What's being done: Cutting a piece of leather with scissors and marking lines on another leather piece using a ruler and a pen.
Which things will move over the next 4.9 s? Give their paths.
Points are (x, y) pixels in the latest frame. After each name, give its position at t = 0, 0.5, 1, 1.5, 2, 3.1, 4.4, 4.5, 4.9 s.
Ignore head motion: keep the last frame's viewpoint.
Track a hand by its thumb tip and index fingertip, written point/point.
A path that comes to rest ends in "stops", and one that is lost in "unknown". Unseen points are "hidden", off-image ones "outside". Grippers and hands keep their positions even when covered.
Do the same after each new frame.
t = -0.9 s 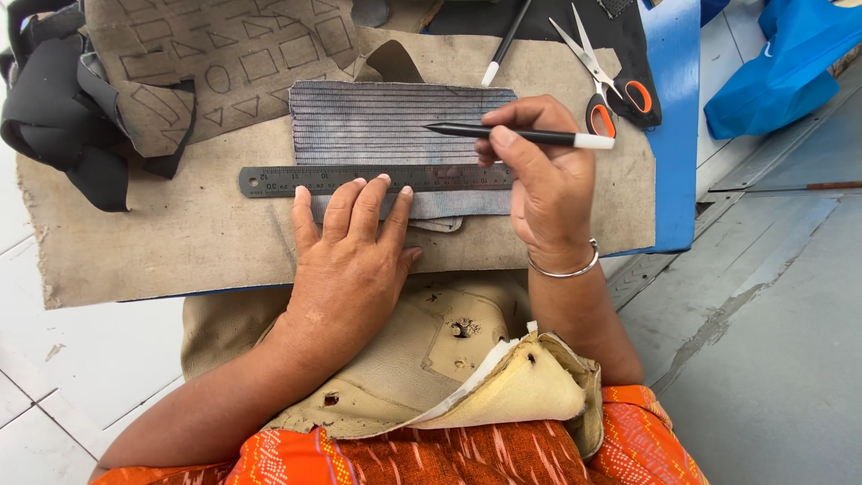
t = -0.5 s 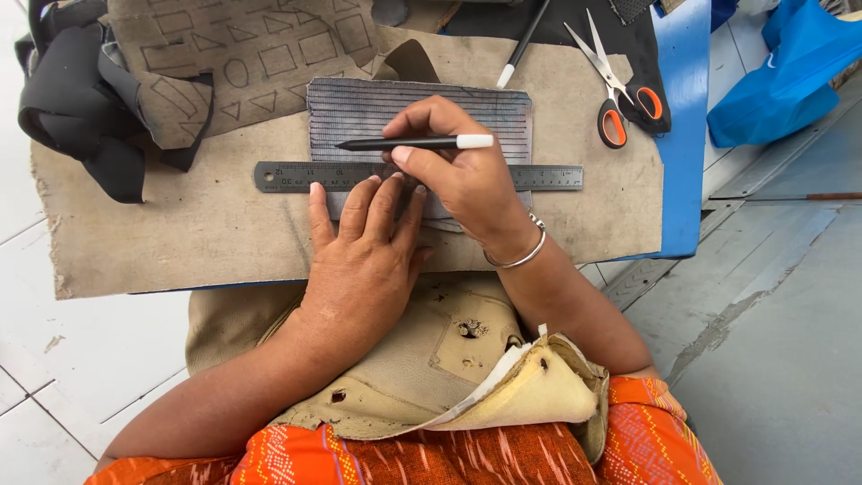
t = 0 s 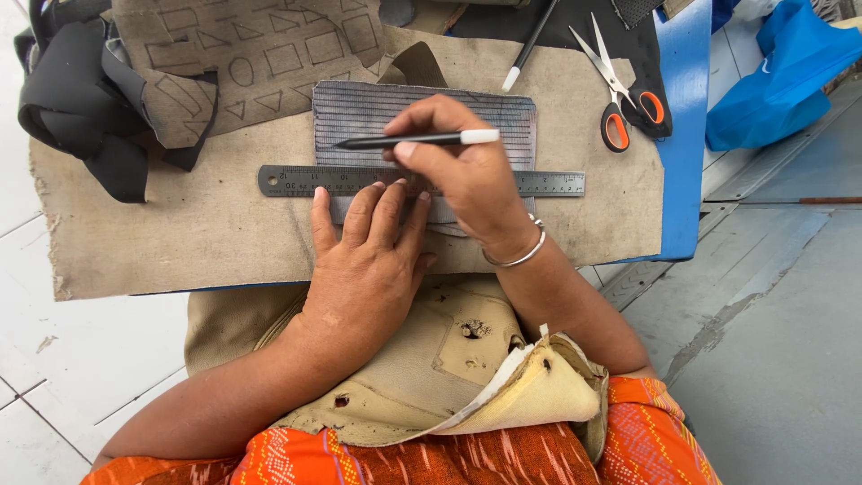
black pen with white cap: (416, 140) (525, 114) (494, 134) (398, 163) (442, 172) (595, 186) (402, 166) (397, 166) (414, 173)
steel ruler: (422, 182) (421, 188) (421, 190) (422, 190) (422, 192) (420, 193) stops
left hand: (428, 255)/(424, 195) (430, 260)/(424, 205) (429, 260)/(423, 207) (428, 266)/(422, 201) (426, 269)/(416, 202) (426, 266)/(410, 200) (424, 278)/(410, 200) stops
right hand: (399, 146)/(393, 134) (513, 117)/(505, 101) (481, 142)/(477, 122) (388, 171)/(376, 159) (426, 177)/(420, 169) (578, 189)/(573, 181) (390, 174)/(380, 164) (385, 176)/(373, 164) (402, 180)/(392, 172)

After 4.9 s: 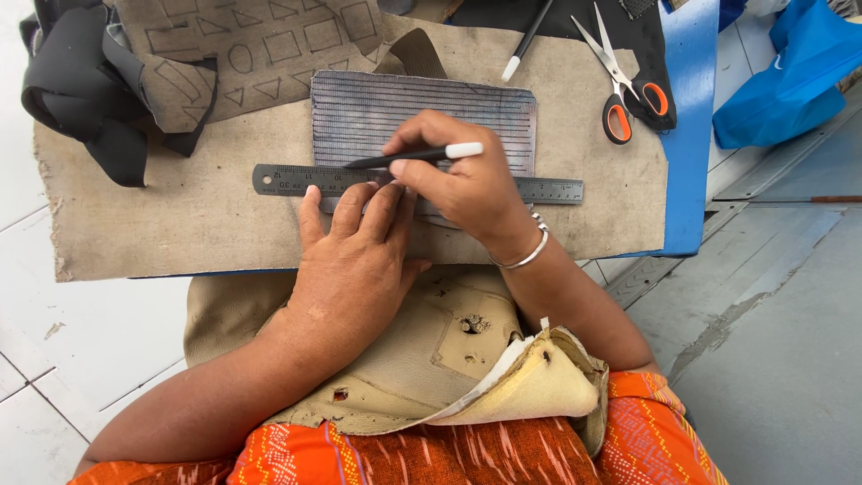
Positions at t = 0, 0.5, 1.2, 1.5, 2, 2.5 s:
black pen with white cap: (412, 158) (580, 168) (486, 164) (407, 159) (392, 168) (555, 178)
right hand: (400, 165)/(390, 156) (561, 171)/(556, 169) (461, 167)/(458, 158) (392, 167)/(384, 156) (378, 177)/(372, 164) (536, 181)/(530, 177)

